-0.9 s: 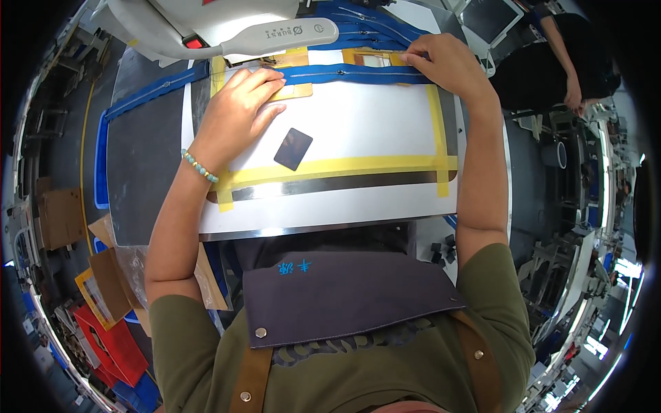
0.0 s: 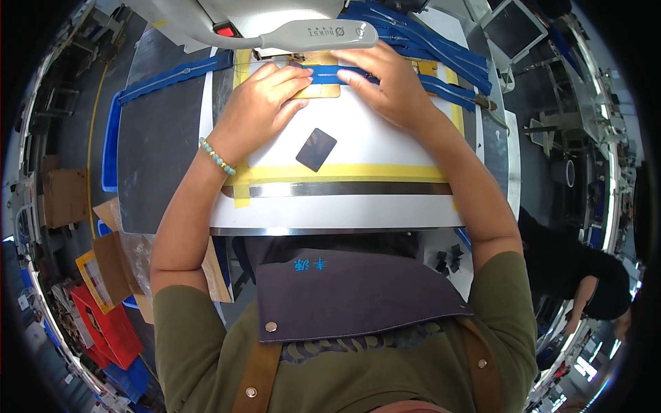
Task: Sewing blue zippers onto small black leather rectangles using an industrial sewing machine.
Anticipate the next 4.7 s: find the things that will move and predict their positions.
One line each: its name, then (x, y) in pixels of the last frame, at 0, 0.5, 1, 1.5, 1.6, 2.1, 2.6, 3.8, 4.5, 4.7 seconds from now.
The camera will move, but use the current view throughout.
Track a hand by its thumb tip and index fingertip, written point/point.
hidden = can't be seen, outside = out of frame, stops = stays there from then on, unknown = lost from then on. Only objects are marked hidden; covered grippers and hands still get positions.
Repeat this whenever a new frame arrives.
blue zipper: (380, 80) (388, 79) (385, 80) (385, 78) (387, 79) (390, 80) (389, 81) (395, 80) stops
blue zipper: (176, 75) (176, 75) (176, 75) (176, 75) (176, 75) (176, 75) (176, 75) (178, 72) (188, 72) (187, 71)
left hand: (304, 103)/(307, 82) (303, 105)/(308, 86) (306, 103)/(311, 85) (306, 104)/(309, 85) (300, 105)/(303, 85) (289, 115)/(298, 80) (302, 109)/(307, 83) (289, 106)/(304, 88) (283, 103)/(303, 88) (284, 103)/(302, 88)
right hand: (346, 80)/(336, 59) (361, 53)/(348, 44) (369, 81)/(360, 79) (348, 96)/(328, 78) (342, 105)/(321, 83) (336, 112)/(316, 83) (349, 91)/(332, 74) (333, 102)/(326, 85) (344, 93)/(332, 83) (348, 93)/(332, 83)

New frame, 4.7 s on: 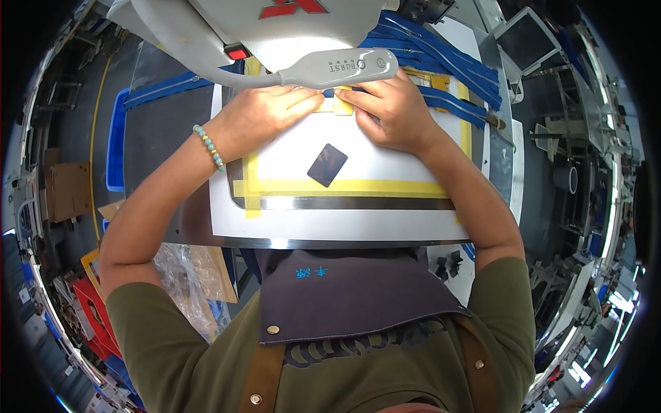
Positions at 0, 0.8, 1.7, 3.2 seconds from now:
blue zipper: (409, 94) (410, 92) (426, 87) (416, 194)
blue zipper: (194, 80) (203, 76) (198, 86) (239, 177)
left hand: (294, 114)/(313, 100) (293, 109)/(313, 97) (279, 93)/(279, 81) (346, 182)/(342, 143)
right hand: (360, 106)/(344, 96) (364, 104)/(347, 95) (363, 96)/(350, 84) (492, 121)/(490, 103)

